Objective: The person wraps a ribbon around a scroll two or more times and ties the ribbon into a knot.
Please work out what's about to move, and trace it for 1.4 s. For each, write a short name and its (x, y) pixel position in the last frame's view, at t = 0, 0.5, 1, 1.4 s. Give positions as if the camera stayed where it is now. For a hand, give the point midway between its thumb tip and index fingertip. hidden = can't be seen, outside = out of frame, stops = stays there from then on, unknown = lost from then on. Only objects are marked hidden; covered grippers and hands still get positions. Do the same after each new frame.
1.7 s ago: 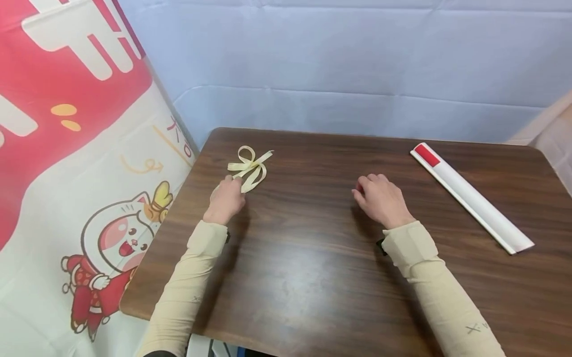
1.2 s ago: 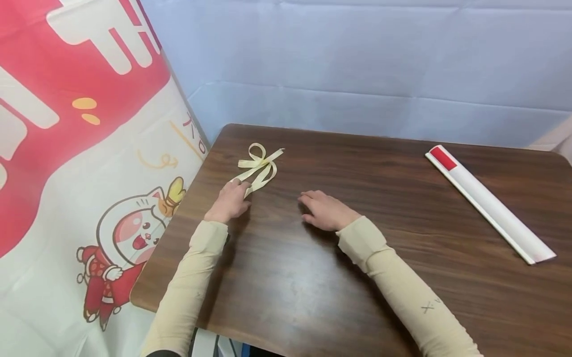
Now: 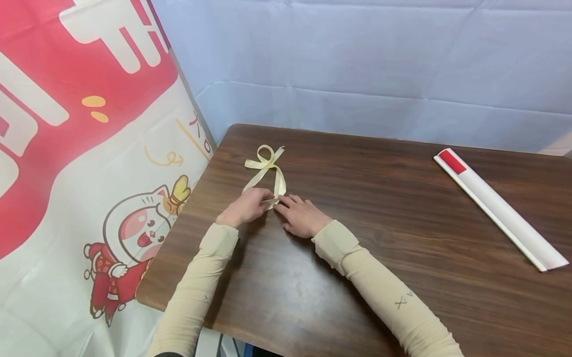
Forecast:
left hand: (277, 201) (268, 201) (256, 205) (248, 204)
right hand: (285, 214) (284, 218) (311, 218) (328, 209)

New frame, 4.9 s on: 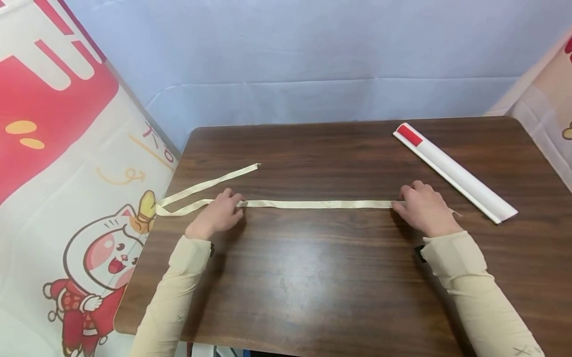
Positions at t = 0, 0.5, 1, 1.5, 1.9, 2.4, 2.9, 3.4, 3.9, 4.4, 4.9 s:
pale yellow ribbon: (264, 203) (268, 204) (273, 204) (286, 206) (293, 207) (303, 209) stops
left hand: (250, 204) (257, 211) (258, 213) (258, 215) (258, 216) stops
right hand: (405, 200) (411, 206) (421, 209) (442, 210) (455, 211) (466, 213) (472, 207) (496, 186) (487, 185) (483, 185) (482, 184)

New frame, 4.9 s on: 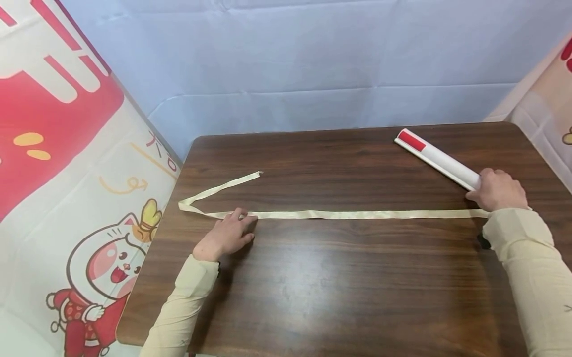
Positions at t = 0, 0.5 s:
white scroll with red label: (457, 172) (466, 144)
right hand: (483, 189) (494, 166)

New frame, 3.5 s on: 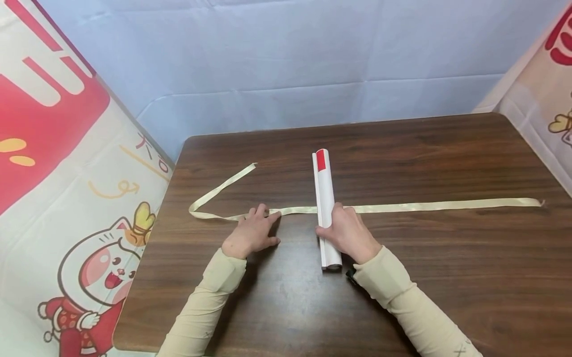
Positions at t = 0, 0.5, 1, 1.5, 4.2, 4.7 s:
left hand: (287, 226) (288, 226) (288, 226) (278, 221) (139, 203) (148, 203)
right hand: (334, 225) (332, 231) (332, 232) (331, 235) (506, 203) unknown

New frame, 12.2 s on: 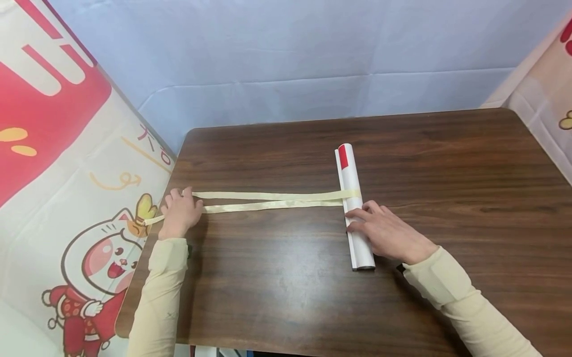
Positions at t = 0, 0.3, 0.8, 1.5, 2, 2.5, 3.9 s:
left hand: (202, 194) (222, 202) (237, 209) (245, 224) (280, 238) (308, 257) unknown
right hand: (364, 235) (361, 230) (363, 228) (354, 232) (334, 240) (320, 250) (386, 228)

